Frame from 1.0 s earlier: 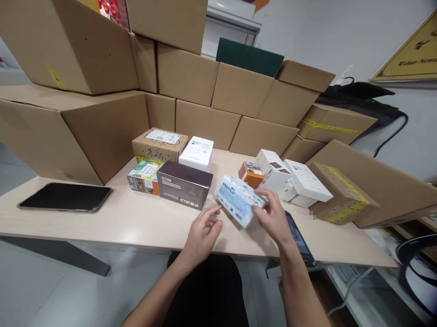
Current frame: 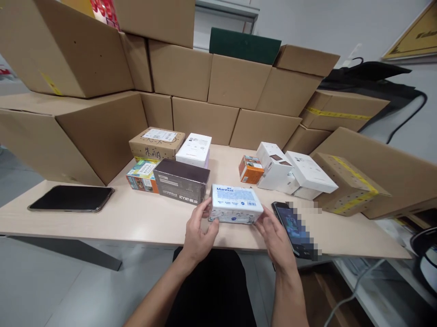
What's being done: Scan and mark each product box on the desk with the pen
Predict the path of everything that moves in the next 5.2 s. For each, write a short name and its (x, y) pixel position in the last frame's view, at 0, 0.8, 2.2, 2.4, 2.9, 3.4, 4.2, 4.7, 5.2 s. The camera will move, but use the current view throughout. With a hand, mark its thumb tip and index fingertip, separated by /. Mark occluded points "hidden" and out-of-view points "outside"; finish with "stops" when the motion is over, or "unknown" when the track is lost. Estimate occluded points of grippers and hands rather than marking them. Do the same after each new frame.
blue and white tissue pack: (236, 203) (237, 205) (242, 216) (243, 214) (236, 213) (231, 215) (237, 215) (241, 213) (241, 212)
black pen: (253, 192) (253, 192) (266, 203) (285, 209) (266, 199) (253, 200) (272, 203) (266, 205) hidden
left hand: (214, 219)/(211, 199) (213, 222)/(209, 200) (217, 218)/(216, 203) (220, 218)/(218, 203) (226, 226)/(228, 214) (227, 225)/(229, 215) (226, 225)/(228, 214) (223, 221)/(225, 209) (223, 221)/(225, 209)
right hand: (263, 216)/(258, 203) (253, 225)/(263, 205) (268, 216)/(266, 207) (283, 213)/(283, 207) (246, 194)/(243, 195) (237, 197)/(232, 203) (258, 193)/(254, 190) (271, 221)/(260, 203) (283, 227)/(305, 219)

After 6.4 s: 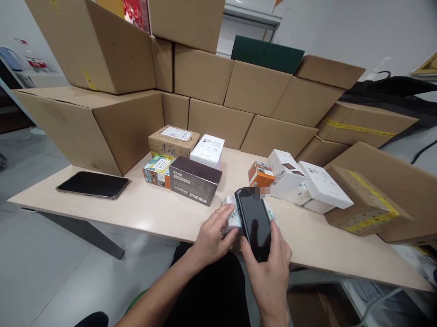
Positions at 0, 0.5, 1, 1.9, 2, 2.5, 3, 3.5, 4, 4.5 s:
blue and white tissue pack: (236, 214) (235, 215) (235, 214) (252, 217) (252, 217) (251, 216) (250, 213) (268, 159) (272, 164) (272, 164)
black handheld scanner: (255, 223) (255, 225) (254, 225) (304, 233) (308, 236) (302, 234) (308, 240) stops
dark brown snack box: (195, 181) (195, 181) (195, 181) (195, 181) (195, 181) (195, 181) (195, 181) (195, 181) (195, 181) (222, 197)
left hand: (234, 228)/(235, 205) (234, 228)/(238, 207) (234, 228)/(238, 208) (234, 229)/(235, 208) (235, 230)/(236, 211) (232, 225)/(234, 209) (225, 219)/(226, 202) (223, 219)/(225, 203) (225, 226)/(228, 213) (197, 223)/(196, 213)
right hand: (244, 238)/(272, 218) (245, 239)/(273, 219) (246, 240)/(270, 219) (289, 241)/(324, 234) (294, 241)/(326, 236) (288, 234)/(305, 219) (260, 228)/(266, 203) (266, 169)/(289, 160) (238, 176)/(251, 163) (242, 214)/(247, 191)

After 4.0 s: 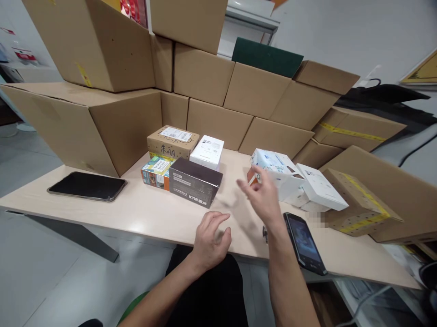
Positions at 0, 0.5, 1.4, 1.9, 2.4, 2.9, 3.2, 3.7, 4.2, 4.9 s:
black pen: (265, 232) (265, 232) (265, 232) (265, 232) (265, 232) (265, 232) (265, 232) (268, 215) (288, 212) (268, 200)
dark brown snack box: (195, 183) (223, 200) (228, 222) (234, 209) (236, 211) (237, 214) (233, 216) stops
left hand: (226, 229)/(229, 216) (198, 226)/(197, 217) (203, 215)/(203, 205) (207, 218)/(206, 202) (208, 219)/(203, 199) (202, 222)/(208, 204) (209, 223)/(205, 209) (216, 230)/(222, 217) (222, 232)/(225, 219) (222, 232)/(225, 219)
right hand: (239, 179)/(251, 165) (243, 217)/(248, 194) (257, 245)/(257, 230) (251, 230)/(256, 221) (252, 235)/(255, 225) (282, 235)/(259, 227) (271, 232)/(253, 225) (264, 219)/(265, 209) (272, 213)/(281, 212) (250, 197)/(247, 201)

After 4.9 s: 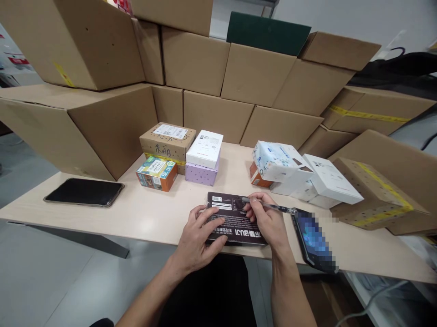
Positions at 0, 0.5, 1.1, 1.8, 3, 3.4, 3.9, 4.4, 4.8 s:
black pen: (270, 205) (266, 207) (265, 206) (270, 214) (265, 214) stops
black handheld scanner: (314, 241) (314, 241) (314, 241) (314, 241) (303, 238) (255, 228) (244, 228) stops
dark brown snack box: (236, 219) (236, 219) (235, 218) (237, 217) (237, 219) (226, 218) (220, 218) stops
left hand: (222, 234)/(225, 221) (222, 234)/(225, 221) (223, 234)/(225, 220) (223, 233)/(226, 219) (223, 234)/(224, 218) (223, 235)/(223, 212) stops
right hand: (252, 196)/(249, 200) (247, 198)/(248, 206) (247, 199)/(247, 207) (277, 219)/(264, 200) (295, 244)/(318, 236) (244, 247)/(272, 223) (234, 246)/(260, 223) stops

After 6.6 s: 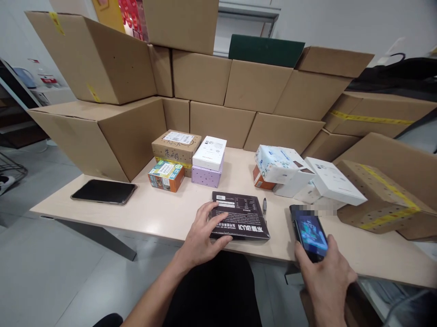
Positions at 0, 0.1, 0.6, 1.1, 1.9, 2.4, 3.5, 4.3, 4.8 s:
dark brown snack box: (238, 216) (239, 216) (237, 220) (244, 161) (250, 166) stops
flat white product box: (210, 153) (210, 153) (210, 153) (210, 153) (210, 150) (217, 163) (230, 212) (230, 214) (229, 205)
left hand: (229, 237)/(228, 213) (228, 236)/(228, 216) (224, 221)/(226, 210) (210, 212)/(207, 196) (209, 213)/(210, 201) (208, 212)/(208, 200) (197, 202)/(199, 196) (193, 211)/(194, 194) (198, 201)/(196, 189)
right hand: (298, 239)/(329, 235) (296, 237)/(324, 233) (257, 245)/(250, 220) (250, 170)/(263, 157) (188, 157)/(205, 152) (214, 182)/(218, 169) (244, 236)/(251, 216) (253, 224)/(256, 207) (268, 208)/(271, 201)

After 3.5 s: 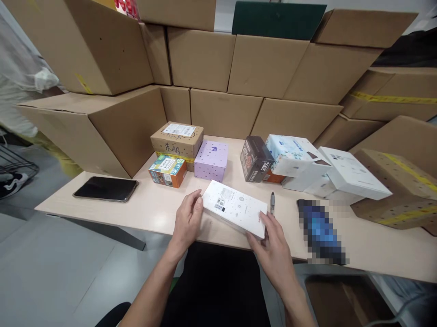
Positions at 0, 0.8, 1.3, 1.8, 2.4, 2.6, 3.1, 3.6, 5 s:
black pen: (272, 203) (272, 203) (273, 210) (282, 214) (322, 215) (291, 199) (270, 189) (278, 183) (237, 196)
flat white product box: (235, 208) (235, 211) (234, 201) (234, 201) (234, 202) (231, 202) (228, 200) (231, 221) (226, 216)
left hand: (200, 199)/(201, 191) (195, 209)/(196, 191) (200, 198)/(198, 185) (205, 203)/(198, 185) (209, 205)/(200, 185) (210, 205)/(199, 185) (208, 202)/(200, 185) stops
right hand: (250, 233)/(258, 212) (260, 221)/(264, 203) (277, 204)/(279, 196) (282, 209)/(277, 204) (311, 203)/(294, 198) (267, 192)/(265, 187) (246, 189)/(243, 195) (254, 182)/(249, 184) (226, 198)/(225, 200)

